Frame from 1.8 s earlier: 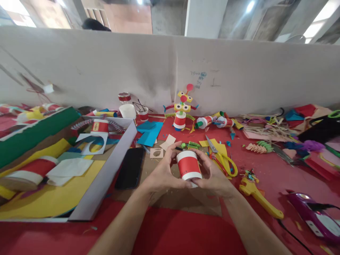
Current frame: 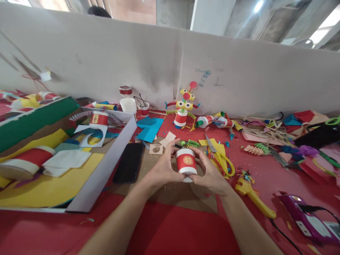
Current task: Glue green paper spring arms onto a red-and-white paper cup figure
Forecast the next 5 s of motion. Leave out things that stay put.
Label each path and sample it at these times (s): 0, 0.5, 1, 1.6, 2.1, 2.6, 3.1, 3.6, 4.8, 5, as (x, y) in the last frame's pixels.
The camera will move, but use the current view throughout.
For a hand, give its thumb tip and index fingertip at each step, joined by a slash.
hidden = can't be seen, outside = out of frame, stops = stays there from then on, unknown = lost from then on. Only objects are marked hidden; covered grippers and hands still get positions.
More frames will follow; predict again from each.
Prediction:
red-and-white paper cup: (186, 164) (195, 153) (190, 164) (191, 168) (190, 180) (191, 188) (190, 187) (189, 156) (191, 152) (190, 152)
left hand: (187, 176)/(180, 140) (177, 152)/(177, 147) (178, 155)/(180, 159) (178, 159)/(181, 151) (182, 165)/(185, 153) (184, 170)/(190, 158) (185, 168)/(190, 156) (178, 157)/(178, 158) (184, 157)/(184, 147) (182, 155)/(183, 149)
right hand: (188, 175)/(190, 149) (205, 152)/(198, 149) (192, 172)/(190, 150) (192, 176)/(189, 152) (200, 161)/(191, 157) (192, 169)/(191, 172) (191, 168)/(191, 173) (194, 156)/(195, 157) unknown

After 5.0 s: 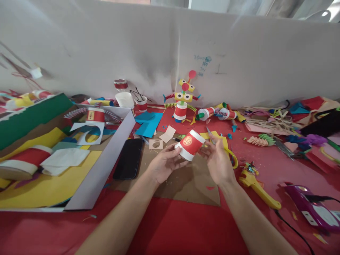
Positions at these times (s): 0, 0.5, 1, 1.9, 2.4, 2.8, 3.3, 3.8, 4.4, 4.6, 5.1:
red-and-white paper cup: (190, 145) (196, 153) (192, 153) (187, 158) (182, 167) (189, 159) (185, 164) stops
beige paper square with round hole: (156, 145) (156, 145) (156, 145) (156, 145) (156, 145) (156, 145) (157, 144) (153, 134) (156, 128) stops
left hand: (182, 149)/(183, 143) (186, 153)/(187, 143) (182, 152)/(184, 149) (181, 153)/(184, 152) (164, 140)/(166, 137) (157, 141)/(154, 134) (153, 145)/(156, 138) (157, 138)/(156, 132) (170, 152)/(176, 148) (167, 151)/(172, 147) (170, 153)/(176, 150)
right hand: (213, 141)/(206, 137) (200, 147)/(201, 138) (196, 155)/(199, 142) (194, 149)/(195, 160) (198, 150)/(194, 148) (186, 167)/(186, 146) (192, 158)/(190, 143) (229, 139)/(219, 145) (201, 148)/(199, 145) (200, 149)/(198, 148) (197, 153)/(195, 153)

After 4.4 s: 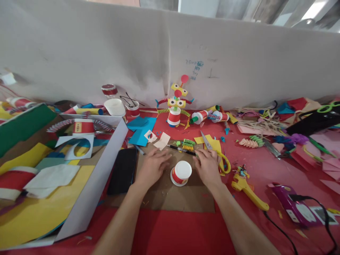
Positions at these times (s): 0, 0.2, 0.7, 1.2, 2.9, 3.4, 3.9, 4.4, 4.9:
black marker pen: (181, 149) (181, 149) (180, 153) (180, 154) (200, 147) (198, 152) hidden hidden hidden
left hand: (166, 162)/(172, 156) (163, 160)/(168, 155) (166, 163)/(171, 159) (166, 157)/(170, 149) (132, 223)/(134, 208) unknown
right hand: (196, 156)/(194, 152) (195, 157)/(193, 155) (192, 160)/(191, 160) (194, 157)/(191, 157) (203, 155)/(204, 155) (198, 159)/(197, 154) (192, 152)/(190, 148) (195, 152)/(191, 143) (188, 154)/(185, 145)

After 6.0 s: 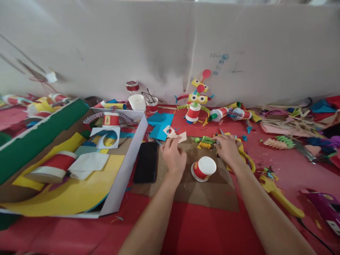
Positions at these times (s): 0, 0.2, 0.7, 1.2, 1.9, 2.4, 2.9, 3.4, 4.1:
green paper spring: (207, 140) (207, 140) (214, 137) (197, 143) (179, 139) (159, 145) (178, 140) (189, 143) (185, 146)
left hand: (177, 149)/(181, 138) (179, 147)/(184, 139) (192, 143)/(193, 140) (197, 144)/(197, 141) (174, 135)/(180, 135) (152, 137)/(168, 136) (180, 142)/(179, 138) (195, 147)/(192, 141) (192, 149)/(188, 145)
right hand: (216, 144)/(210, 139) (215, 141)/(208, 137) (215, 143)/(212, 136) (208, 149)/(203, 142) (187, 147)/(185, 146) (195, 135)/(193, 136) (226, 128)/(219, 129) (214, 151)/(210, 151) (215, 154)/(220, 168)

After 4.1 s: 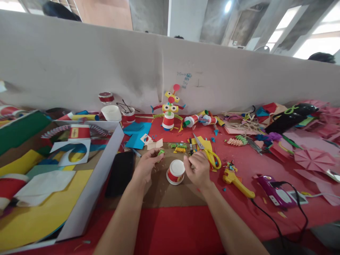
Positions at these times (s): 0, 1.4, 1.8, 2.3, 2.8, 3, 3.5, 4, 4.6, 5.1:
green paper spring: (161, 153) (158, 161) stops
yellow paper strip: (205, 145) (199, 126) (162, 149) (161, 155) (181, 183) (182, 189) (184, 205) (181, 213) (178, 204) (176, 191)
left hand: (166, 154)/(164, 151) (163, 162)/(164, 159) (162, 152)/(161, 146) (163, 153)/(163, 152) (183, 189)/(185, 183) (179, 193)/(185, 188) (184, 206)/(186, 200) (183, 206)/(184, 202) (179, 207)/(174, 193) (177, 196)/(174, 186)
right hand: (186, 156)/(190, 168) (206, 126)/(204, 122) (174, 147)/(173, 144) (177, 167)/(179, 164) (187, 189)/(187, 190) (184, 192)/(187, 194) (188, 196)/(188, 189) (187, 201)/(184, 193) (183, 208)/(183, 193) (181, 198)/(183, 183)

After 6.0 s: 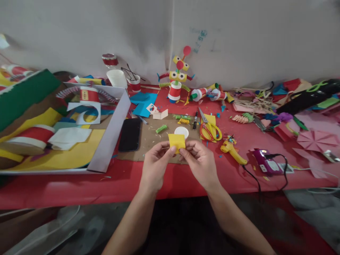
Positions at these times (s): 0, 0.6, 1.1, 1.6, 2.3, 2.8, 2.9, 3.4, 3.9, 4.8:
yellow paper strip: (177, 142) (179, 142) (179, 144) (179, 145) (178, 147) (158, 141) (159, 141) (161, 143) (159, 138) (162, 147)
scissors with yellow and orange handles: (208, 127) (208, 127) (208, 127) (208, 127) (208, 127) (208, 127) (208, 127) (208, 124) (221, 136) (182, 188)
left hand: (177, 148)/(176, 145) (179, 151)/(177, 148) (178, 151)/(176, 151) (178, 152)/(175, 153) (178, 154)/(176, 155) (163, 146)/(159, 148) (163, 146)/(159, 147) (163, 146)/(160, 149) (162, 142)/(159, 145) (165, 150)/(158, 155)
right hand: (179, 149)/(181, 148) (181, 150)/(182, 148) (181, 151)/(181, 152) (180, 151)/(180, 150) (179, 154)/(179, 153) (204, 137)/(202, 135) (211, 135)/(210, 129) (210, 131)/(215, 122) (216, 152)/(215, 138) (184, 195)/(180, 194)

